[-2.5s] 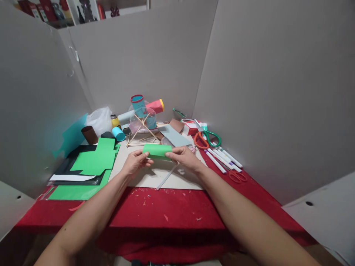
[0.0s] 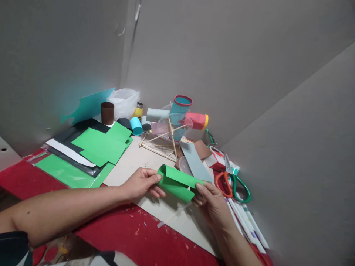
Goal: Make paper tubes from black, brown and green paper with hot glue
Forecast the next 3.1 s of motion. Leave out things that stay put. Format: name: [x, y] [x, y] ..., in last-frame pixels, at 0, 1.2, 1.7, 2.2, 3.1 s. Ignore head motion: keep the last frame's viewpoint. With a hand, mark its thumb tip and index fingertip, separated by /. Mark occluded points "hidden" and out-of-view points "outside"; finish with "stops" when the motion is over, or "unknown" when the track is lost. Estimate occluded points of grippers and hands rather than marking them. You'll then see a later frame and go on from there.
left hand: [167, 176]/[162, 185] [168, 179]/[170, 180] [167, 174]/[165, 178] stops
right hand: [198, 183]/[200, 194] [188, 182]/[187, 193] [202, 180]/[192, 191] [192, 182]/[191, 194] [199, 180]/[193, 201]

